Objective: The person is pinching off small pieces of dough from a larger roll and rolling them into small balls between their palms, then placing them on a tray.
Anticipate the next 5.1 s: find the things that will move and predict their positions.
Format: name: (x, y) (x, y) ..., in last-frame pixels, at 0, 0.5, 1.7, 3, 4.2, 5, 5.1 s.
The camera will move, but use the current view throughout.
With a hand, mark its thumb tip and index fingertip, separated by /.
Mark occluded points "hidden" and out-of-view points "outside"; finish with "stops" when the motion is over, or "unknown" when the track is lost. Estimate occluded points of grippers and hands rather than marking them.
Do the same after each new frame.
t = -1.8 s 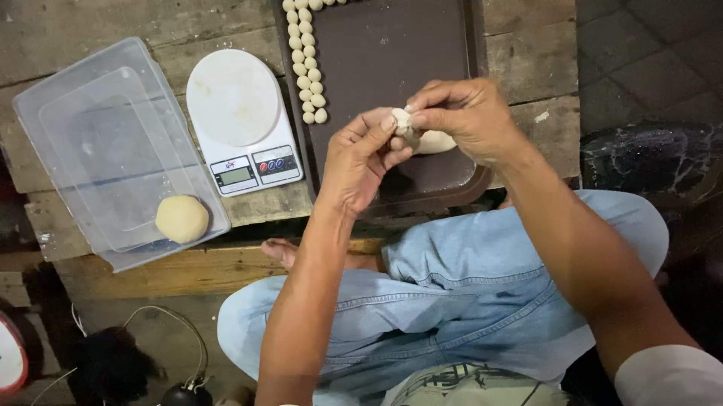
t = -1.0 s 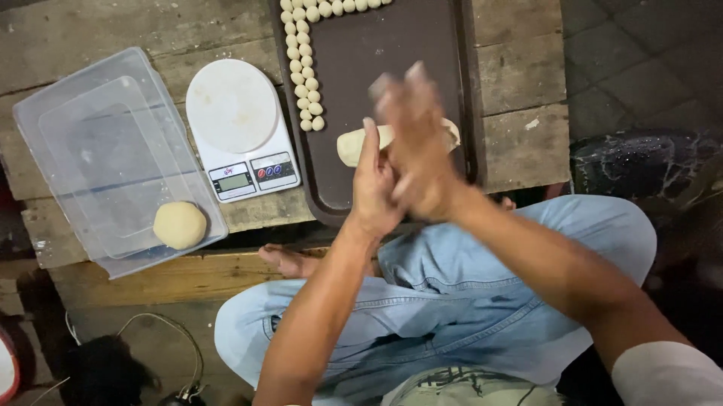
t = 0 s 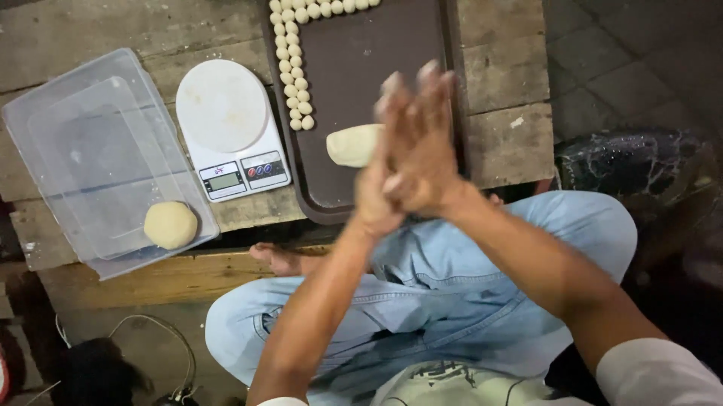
small dough ball: hidden hidden hidden hidden (471, 83) (243, 105) (243, 102)
left hand: (410, 163)/(396, 109) (403, 168)/(419, 157) (323, 123)/(355, 98) (390, 148)/(381, 111) (432, 168)/(426, 117) (244, 109)/(239, 106) (234, 109)/(229, 103)
right hand: (371, 171)/(387, 102) (337, 231)/(328, 174) (387, 111)/(385, 83) (442, 129)/(428, 96) (477, 82)/(478, 63) (448, 87)/(440, 71) (446, 87)/(439, 73)

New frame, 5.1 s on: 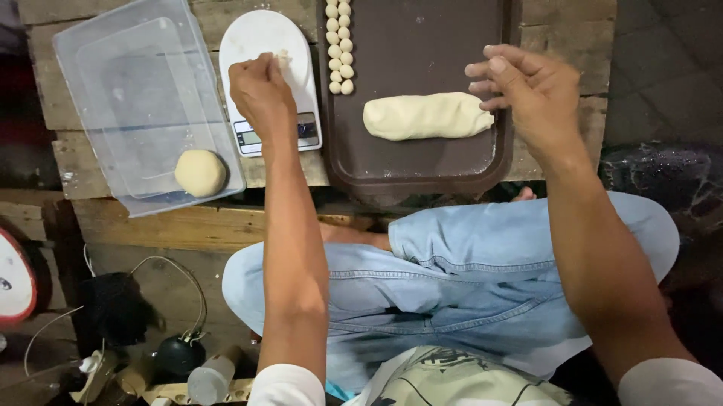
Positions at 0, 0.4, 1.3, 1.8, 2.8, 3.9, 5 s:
small dough ball: (282, 59) (299, 61) (414, 102) (415, 109) (424, 101) stops
left hand: (273, 64)/(269, 58) (298, 68)/(291, 64) (414, 107)/(410, 93) (410, 96)/(411, 118) (412, 104)/(416, 89) (406, 108)/(413, 101) (409, 97)/(426, 109)
right hand: (495, 66)/(489, 51) (459, 88)/(461, 68) (427, 105)/(427, 95) (423, 116)/(423, 98) (435, 108)/(435, 86) (436, 110)/(437, 93) (430, 112)/(432, 99)

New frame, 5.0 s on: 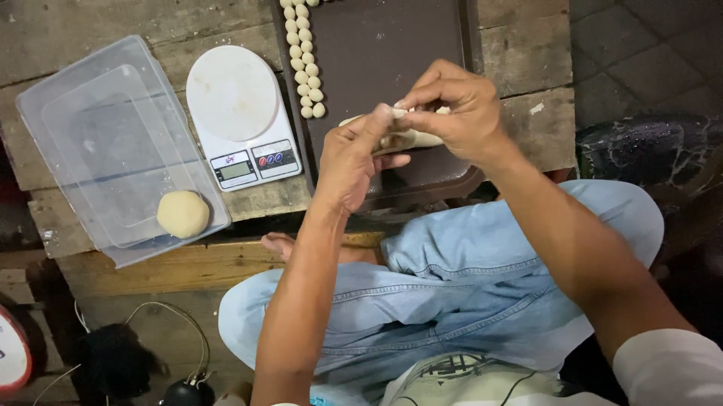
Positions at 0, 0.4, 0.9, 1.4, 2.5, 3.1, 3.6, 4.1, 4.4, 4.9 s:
small dough ball: (399, 113) hidden hidden hidden hidden hidden hidden hidden hidden outside
left hand: (381, 111)/(400, 119) (432, 156)/(441, 137) (413, 233)/(402, 144) (400, 293)/(465, 238) outside/(518, 377) outside/(541, 354) (506, 244)/(541, 219) (434, 152)/(444, 121) (436, 127)/(460, 57) (431, 179)/(418, 140)
right hand: (405, 121)/(404, 109) (428, 115)/(406, 52) (403, 217)/(406, 113) outside/(413, 380) outside outside outside (494, 165)/(531, 109) (457, 103)/(452, 95) outside

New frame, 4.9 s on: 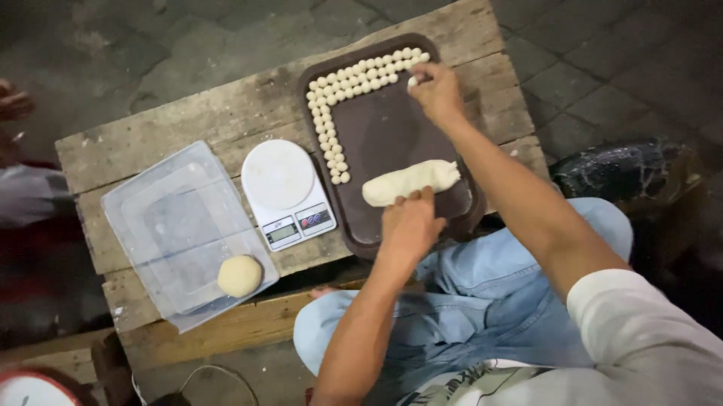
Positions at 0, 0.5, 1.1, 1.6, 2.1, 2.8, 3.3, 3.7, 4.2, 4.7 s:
small dough ball: hidden hidden hidden hidden (460, 150) (482, 149) (447, 165) (362, 167) (279, 168) (435, 169)
left hand: (438, 222)/(424, 195) (447, 223)/(434, 192) (447, 221)/(429, 191) (436, 201)/(418, 156) (451, 203)/(442, 152) (442, 193)/(439, 153) (448, 172)/(442, 161) (328, 158)/(323, 151) (275, 170)/(271, 166) (435, 173)/(431, 169)
right hand: (415, 90)/(412, 74) (410, 82)/(409, 60) (415, 76)/(411, 56) (453, 164)/(453, 138) (452, 155)/(455, 138) (477, 150)/(483, 137) (449, 170)/(453, 160) (465, 188)/(457, 174) (465, 195)/(460, 188) (435, 179)/(443, 165)

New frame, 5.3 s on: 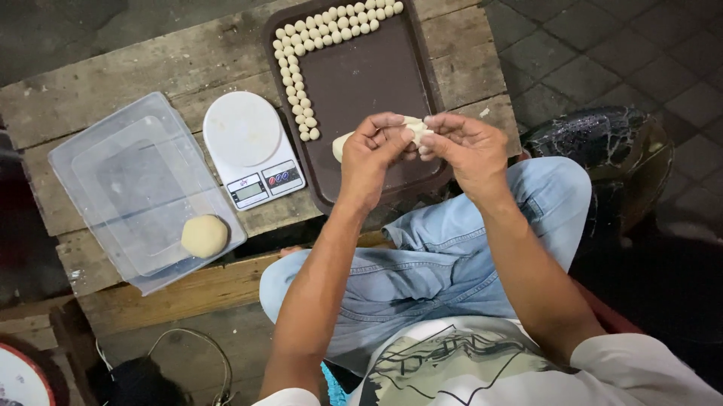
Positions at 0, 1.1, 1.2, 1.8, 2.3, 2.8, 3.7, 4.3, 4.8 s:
left hand: (408, 132)/(401, 120) (411, 131)/(416, 136) (417, 134)/(423, 147) (419, 133)/(418, 123) (413, 126)/(417, 132) (405, 145)/(416, 163) (387, 138)/(421, 114) (331, 127)/(376, 86) (369, 160)/(413, 112)
right hand: (424, 138)/(431, 119) (428, 141)/(432, 129) (428, 146)/(433, 122) (432, 133)/(433, 127) (423, 136)/(431, 129) (423, 149)/(432, 92) (357, 196)/(363, 128) (358, 222)/(345, 162) (330, 185)/(320, 105)

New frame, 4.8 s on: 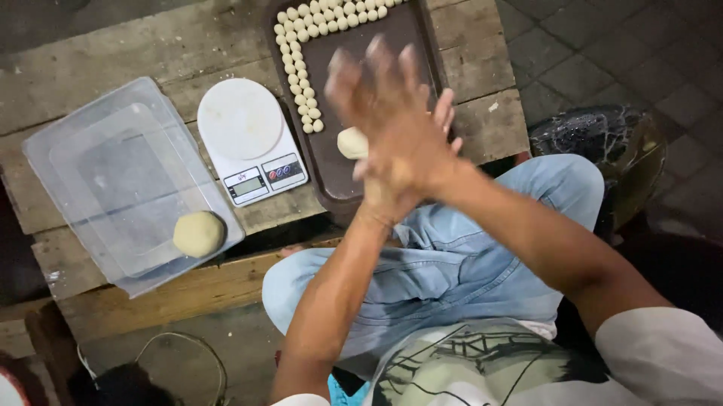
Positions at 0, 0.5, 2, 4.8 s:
left hand: (379, 144)/(422, 95) (335, 107)/(364, 74) (368, 131)/(385, 81) (399, 104)/(386, 90)
right hand: (337, 170)/(328, 83) (354, 119)/(353, 82) (339, 138)/(331, 62) (395, 20)/(399, 16)

